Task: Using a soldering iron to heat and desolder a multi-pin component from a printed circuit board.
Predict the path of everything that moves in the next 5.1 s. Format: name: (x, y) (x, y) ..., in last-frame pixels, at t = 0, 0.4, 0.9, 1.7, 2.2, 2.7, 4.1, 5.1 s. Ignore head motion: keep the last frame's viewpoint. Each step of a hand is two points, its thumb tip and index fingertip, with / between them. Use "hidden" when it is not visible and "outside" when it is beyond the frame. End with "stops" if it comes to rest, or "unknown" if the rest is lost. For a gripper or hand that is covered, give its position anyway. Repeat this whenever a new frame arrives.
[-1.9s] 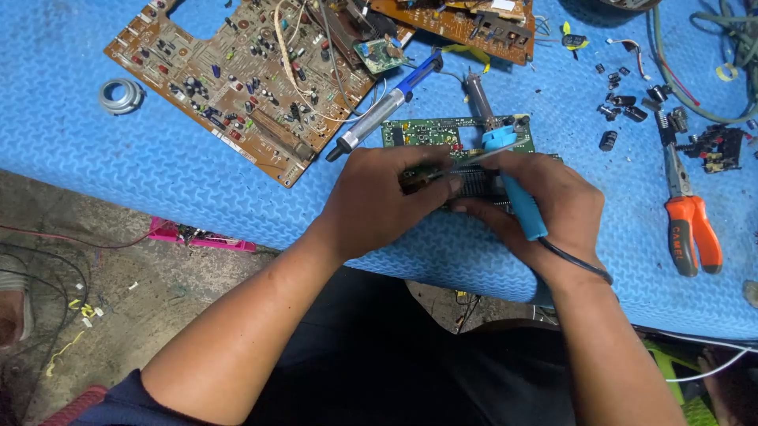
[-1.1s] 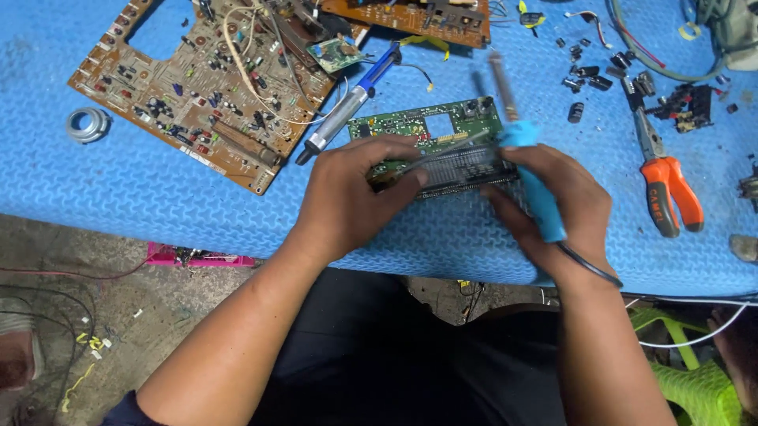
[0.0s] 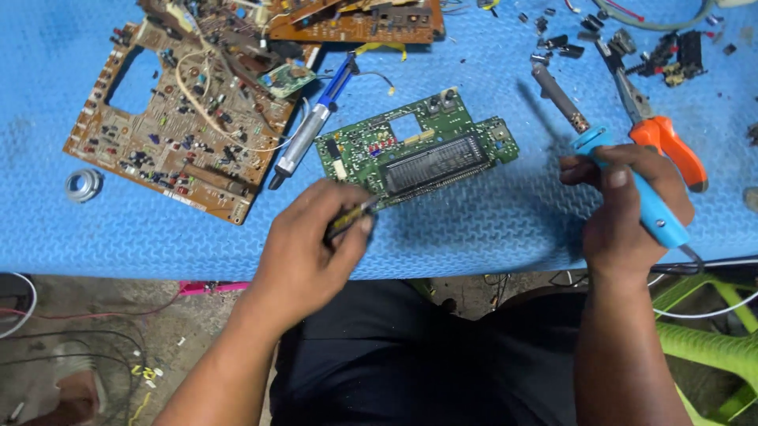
blue-handled soldering iron: (604, 154) (600, 155) (595, 157) (629, 166) (576, 173) (568, 167) (570, 127) (491, 141)
small yellow-handled screwdriver: (370, 206) (387, 218) (393, 213) (395, 202) (389, 205) (389, 206) stops
left hand: (366, 221)/(368, 205) (372, 244)/(384, 217) (381, 236)/(393, 208) (375, 224)/(386, 204) (371, 229)/(381, 206) stops
right hand: (616, 167)/(601, 157) (613, 166)/(595, 153) (604, 171)/(588, 156) (658, 169)/(630, 154) (583, 171)/(562, 161) (570, 171)/(559, 158) (580, 149)/(551, 137) (479, 184)/(479, 155)

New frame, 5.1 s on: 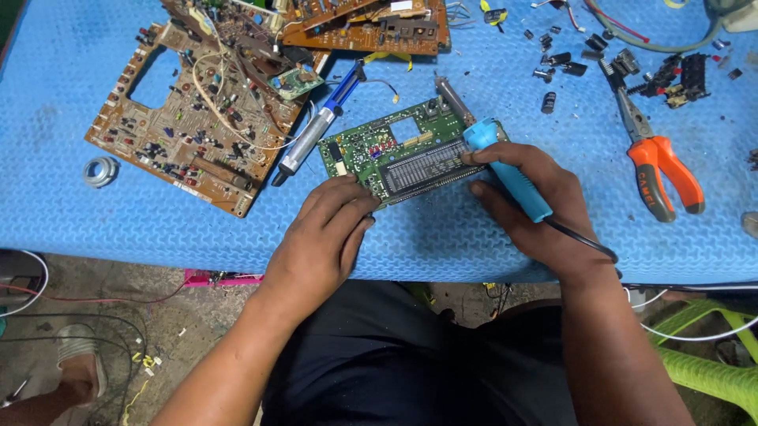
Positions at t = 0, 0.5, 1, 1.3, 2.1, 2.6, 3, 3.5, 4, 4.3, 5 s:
blue-handled soldering iron: (489, 147) (578, 176) (593, 162) (606, 186) (533, 300) (521, 294) (513, 288) (498, 295) (485, 300) stops
green circuit board with display: (409, 150) (413, 145) (412, 159) stops
small yellow-handled screwdriver: (384, 206) (387, 201) (387, 217) (392, 226) (393, 229) (397, 228) (398, 229) (400, 229) (402, 229) (401, 228) (399, 221)
left hand: (372, 223)/(377, 202) (369, 220)/(382, 201) (374, 234)/(381, 217) (381, 247)/(386, 231) (378, 252)/(384, 232) (382, 257)/(388, 232) (388, 259)/(391, 234) (388, 257)/(392, 234) (389, 258)/(395, 233) (389, 259)/(395, 232) (389, 244)/(395, 225)
right hand: (476, 188)/(477, 160) (599, 178)/(577, 164) (623, 173)/(597, 162) (628, 206)/(611, 167) (535, 323)/(531, 282) (524, 315)/(524, 275) (513, 311)/(521, 266) (485, 316)/(500, 273) (466, 319)/(492, 280) (466, 317)/(493, 278) (473, 317)/(500, 277)

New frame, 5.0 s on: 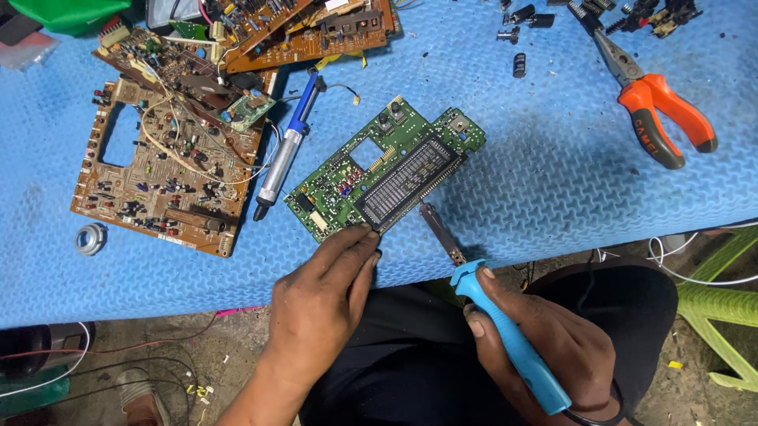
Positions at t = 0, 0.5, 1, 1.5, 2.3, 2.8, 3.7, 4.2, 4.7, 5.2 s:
blue-handled soldering iron: (486, 301) (492, 299) (523, 203) (459, 121) (460, 122) (453, 122) (447, 130) (441, 128) stops
green circuit board with display: (383, 173) (383, 172) (382, 170) (374, 172) (378, 179) (374, 177) (375, 180) (368, 181) stops
small yellow-handled screwdriver: (381, 234) (377, 242) (381, 235) (376, 236) (384, 235) (379, 236) (335, 241) (320, 215) stops
left hand: (375, 260)/(377, 239) (385, 268)/(376, 244) (377, 258)/(378, 242) (366, 257)/(373, 239) (377, 265)/(376, 242) (372, 255)/(371, 236) (324, 251)/(335, 239) (307, 231)/(314, 212) stops
right hand: (473, 323)/(491, 278) (485, 321)/(491, 269) (497, 230)/(504, 197) (447, 181)/(442, 121) (449, 183)/(439, 125) (447, 179)/(434, 123) (432, 211)/(430, 133) (424, 207)/(426, 134) (417, 201)/(425, 135) (413, 202)/(424, 138)

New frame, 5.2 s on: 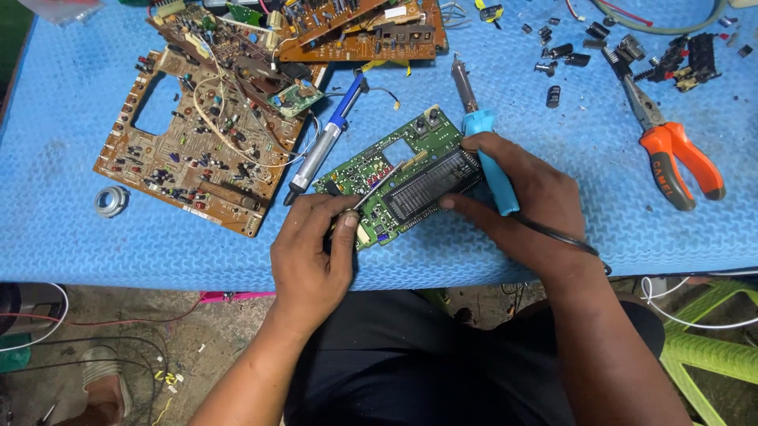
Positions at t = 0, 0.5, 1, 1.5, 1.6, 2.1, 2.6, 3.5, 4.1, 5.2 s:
blue-handled soldering iron: (484, 137) (474, 131) (487, 139) (494, 141) (491, 141) (498, 134) (502, 134) (501, 133) (502, 132) (509, 123)
green circuit board with display: (409, 175) (405, 179) (405, 178) (418, 172) (417, 173) (421, 170) (422, 170) (422, 170) (427, 165) (407, 171)
small yellow-handled screwdriver: (359, 204) (354, 205) (349, 199) (419, 226) (419, 225) (412, 209) (418, 227) (428, 225) (422, 204) (386, 210)
left hand: (349, 216)/(355, 198) (343, 217)/(351, 201) (344, 211)/(348, 190) (425, 227)/(424, 201) (420, 227)/(425, 201) (414, 217)/(414, 191) (404, 227)/(431, 211) (426, 229)/(425, 207) (418, 209)/(416, 184) (398, 224)/(385, 209)
right hand: (447, 202)/(469, 143) (425, 219)/(459, 133) (457, 184)/(471, 140) (464, 190)/(483, 138) (467, 189)/(480, 139) (485, 182)/(486, 132) (495, 183)/(493, 130) (495, 185)/(489, 131) (497, 186)/(493, 130) (484, 195)/(495, 126)

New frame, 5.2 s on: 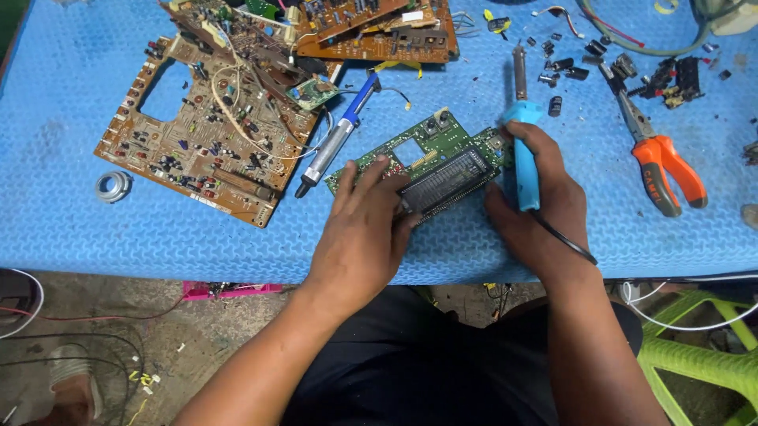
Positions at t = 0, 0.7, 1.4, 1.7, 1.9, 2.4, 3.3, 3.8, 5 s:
blue-handled soldering iron: (523, 125) (579, 165) (628, 203) (639, 285) (625, 318) (691, 242) (578, 234) (575, 235) (635, 302)
green circuit board with display: (424, 167) (431, 162) (448, 150) (430, 188) (429, 188) (422, 192) stops
small yellow-handled screwdriver: (403, 204) (401, 164) (376, 139) (381, 169) (384, 188) (392, 237) (386, 241) (387, 241) (380, 234)
left hand: (414, 218)/(401, 202) (414, 211)/(391, 170) (402, 187)/(365, 173) (401, 233)/(401, 201) (398, 235)/(393, 191) (366, 251)/(379, 235) (366, 253)/(375, 245) (372, 250)/(376, 244) (367, 244)/(372, 234)
right hand: (496, 193)/(511, 128) (535, 211)/(580, 168) (571, 242)/(635, 208) (644, 317)/(644, 297) (640, 341)/(654, 307) (719, 243)/(720, 240) (594, 249)/(579, 230) (590, 249)/(572, 226) (655, 334)/(662, 295)

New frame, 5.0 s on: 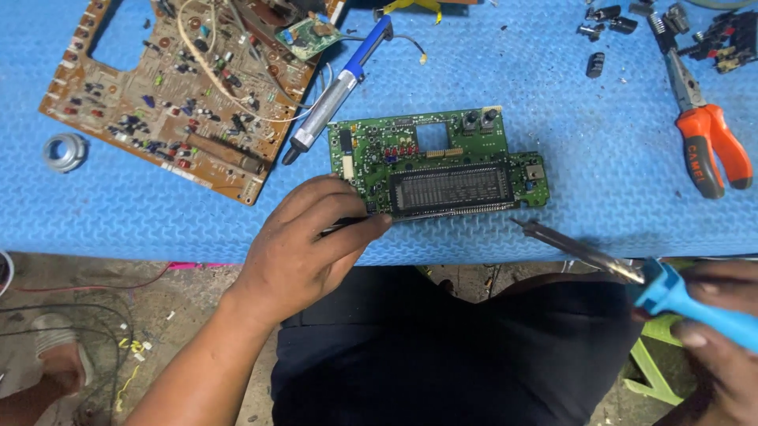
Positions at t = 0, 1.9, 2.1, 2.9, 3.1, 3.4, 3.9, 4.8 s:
blue-handled soldering iron: (669, 293) hidden hidden (621, 219) (609, 227) (608, 224) (607, 215) (613, 221)
small yellow-handled screwdriver: (396, 219) (373, 220) (376, 218) (387, 224) (387, 224) (386, 226) (387, 226) (397, 226)
left hand: (378, 230)/(386, 218) (361, 228)/(360, 215) (365, 225)/(364, 211) (378, 232)/(375, 218) (376, 231)/(374, 220) (376, 232)/(374, 219) (376, 232)/(375, 217) (378, 245)/(386, 215)

